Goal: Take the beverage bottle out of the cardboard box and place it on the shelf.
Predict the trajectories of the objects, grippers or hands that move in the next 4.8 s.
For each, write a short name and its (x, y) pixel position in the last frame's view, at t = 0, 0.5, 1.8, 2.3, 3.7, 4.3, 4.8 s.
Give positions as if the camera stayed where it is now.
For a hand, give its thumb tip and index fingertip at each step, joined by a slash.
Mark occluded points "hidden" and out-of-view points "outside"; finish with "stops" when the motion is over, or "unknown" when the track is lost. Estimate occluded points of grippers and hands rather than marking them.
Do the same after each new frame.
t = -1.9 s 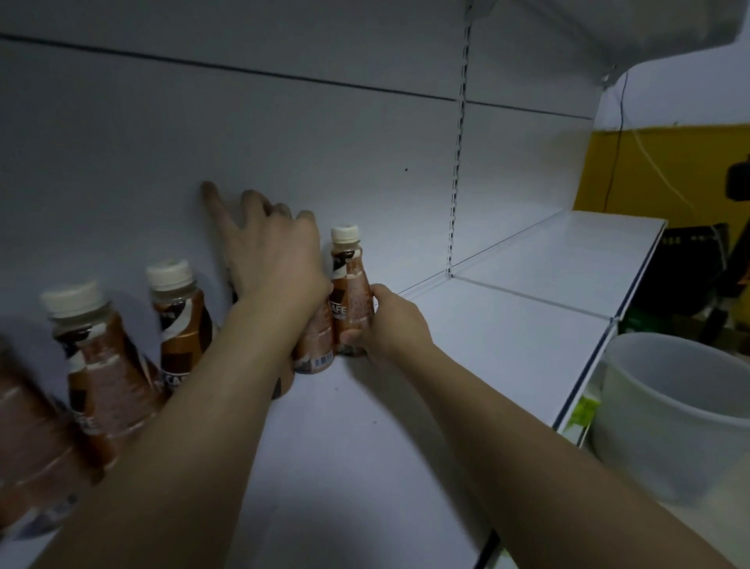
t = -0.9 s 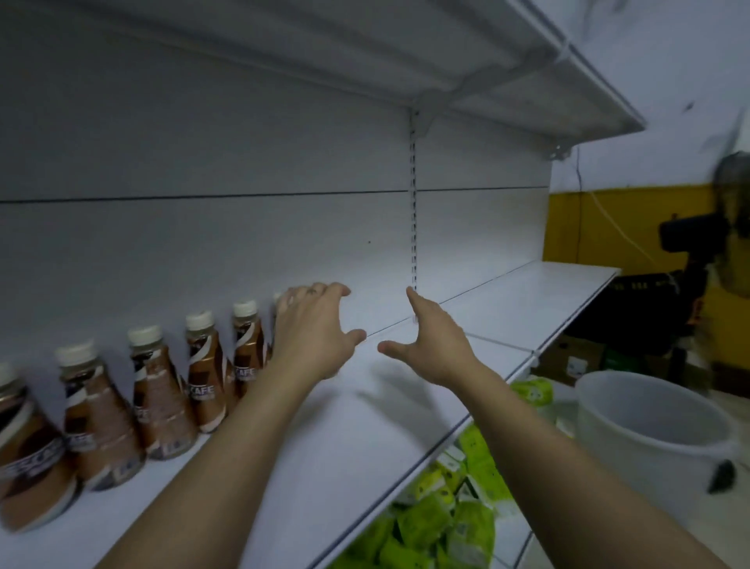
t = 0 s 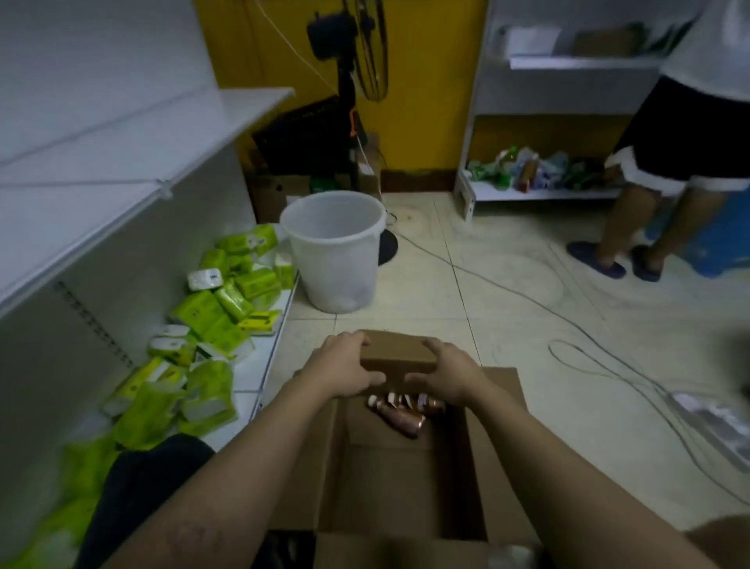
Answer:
brown Nescafe bottle with white cap: (398, 418) (398, 418) (385, 418) (378, 420) (367, 301) (12, 147) outside
brown Nescafe bottle with white cap: (420, 404) (420, 404) (407, 416) (406, 419) (400, 305) (94, 142) outside
left hand: (391, 376)/(370, 341) (406, 428)/(394, 419) (402, 430)/(375, 429) (387, 430)/(368, 426) (379, 326)/(356, 299) (74, 205)/outside outside
right hand: (402, 378)/(421, 338) (424, 425)/(431, 403) (400, 439)/(418, 431) (404, 436)/(423, 428) (378, 336)/(390, 324) (85, 235)/(118, 194) outside

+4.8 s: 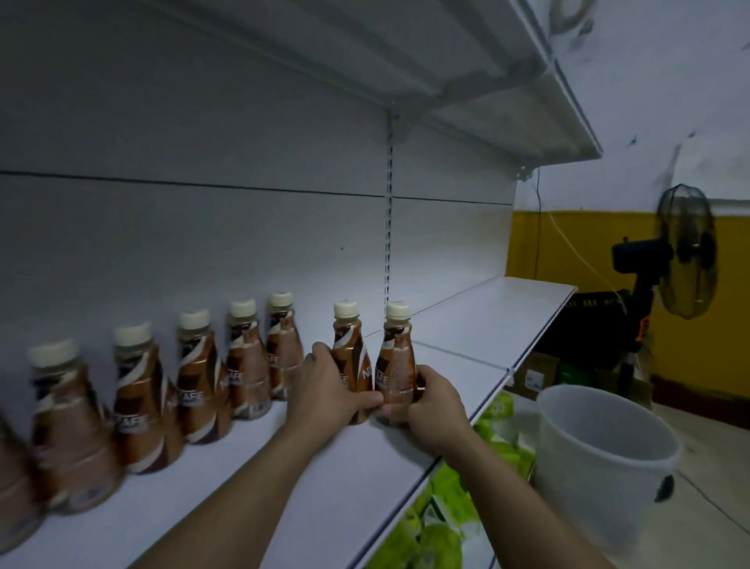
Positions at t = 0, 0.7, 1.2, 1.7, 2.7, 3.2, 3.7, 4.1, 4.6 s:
brown Nescafe bottle with white cap: (12, 487) (12, 487) (12, 487) (12, 487) (12, 487) outside outside outside outside
brown Nescafe bottle with white cap: (349, 361) (340, 348) (317, 345) (316, 346) (305, 331) stops
brown Nescafe bottle with white cap: (395, 364) (381, 352) (342, 325) (339, 326) (330, 325) stops
left hand: (389, 400)/(341, 359) (357, 316)/(345, 291) (321, 303)/(308, 282) (317, 308)/(311, 271) outside outside outside outside outside
right hand: (378, 419)/(395, 381) (364, 395)/(380, 361) (333, 359)/(345, 338) (331, 369)/(368, 319) outside outside outside outside outside

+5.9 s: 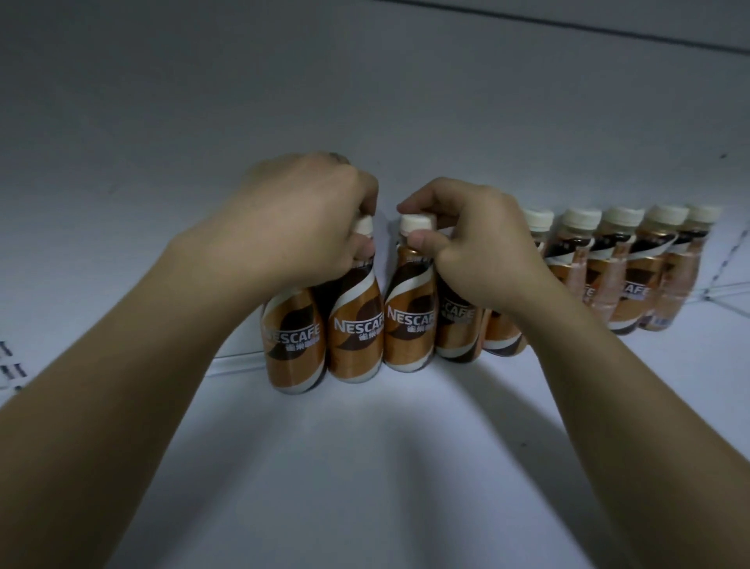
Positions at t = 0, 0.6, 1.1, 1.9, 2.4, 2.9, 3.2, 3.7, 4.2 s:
brown Nescafe bottle with white cap: (355, 313) (360, 316) (390, 258) (390, 258) (390, 258) (390, 258) (390, 258) hidden hidden
brown Nescafe bottle with white cap: (411, 303) (419, 317) stops
brown Nescafe bottle with white cap: (461, 319) (461, 319) (477, 298) (467, 303) (465, 304) (475, 323) stops
brown Nescafe bottle with white cap: (505, 328) (505, 328) (517, 292) (514, 291) (513, 291) (517, 305) stops
brown Nescafe bottle with white cap: (568, 264) (568, 264) (568, 264) (568, 264) (568, 264) (568, 264) (587, 287) (588, 299) (591, 296)
brown Nescafe bottle with white cap: (609, 267) (609, 267) (609, 267) (609, 267) (609, 267) (609, 267) (637, 282) (635, 284) (631, 283)
left hand: (375, 235)/(372, 199) (387, 237)/(375, 200) (509, 249)/(511, 196) (512, 237)/(477, 214) (515, 239)/(475, 208) (584, 211)/(555, 169) (601, 230)/(626, 179) (632, 235)/(602, 214) (626, 268)/(621, 224)
right hand: (410, 233)/(397, 207) (422, 235)/(416, 187) (527, 216)/(540, 197) (531, 222)/(530, 198) (531, 223)/(528, 203) (627, 171)/(625, 156) (602, 220)/(625, 197) (609, 230)/(637, 200) (613, 236)/(634, 202)

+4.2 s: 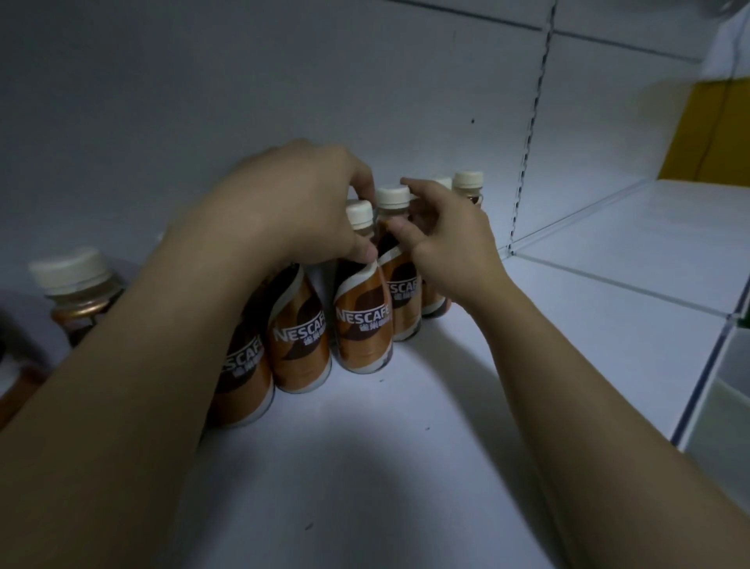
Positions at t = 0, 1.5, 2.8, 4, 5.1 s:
brown Nescafe bottle with white cap: (361, 299) (374, 307) stops
brown Nescafe bottle with white cap: (400, 272) (422, 279) stops
brown Nescafe bottle with white cap: (434, 296) (434, 296) (433, 260) (438, 267) (435, 272)
brown Nescafe bottle with white cap: (470, 196) (470, 196) (468, 241) stops
left hand: (390, 256)/(380, 207) (391, 200)/(362, 156) (442, 206)/(460, 174) (464, 227)/(448, 187) (444, 204)/(429, 168)
right hand: (386, 219)/(401, 178) (466, 168)/(461, 162) (448, 217)/(476, 200) (460, 227)/(465, 221) (462, 233)/(462, 243)

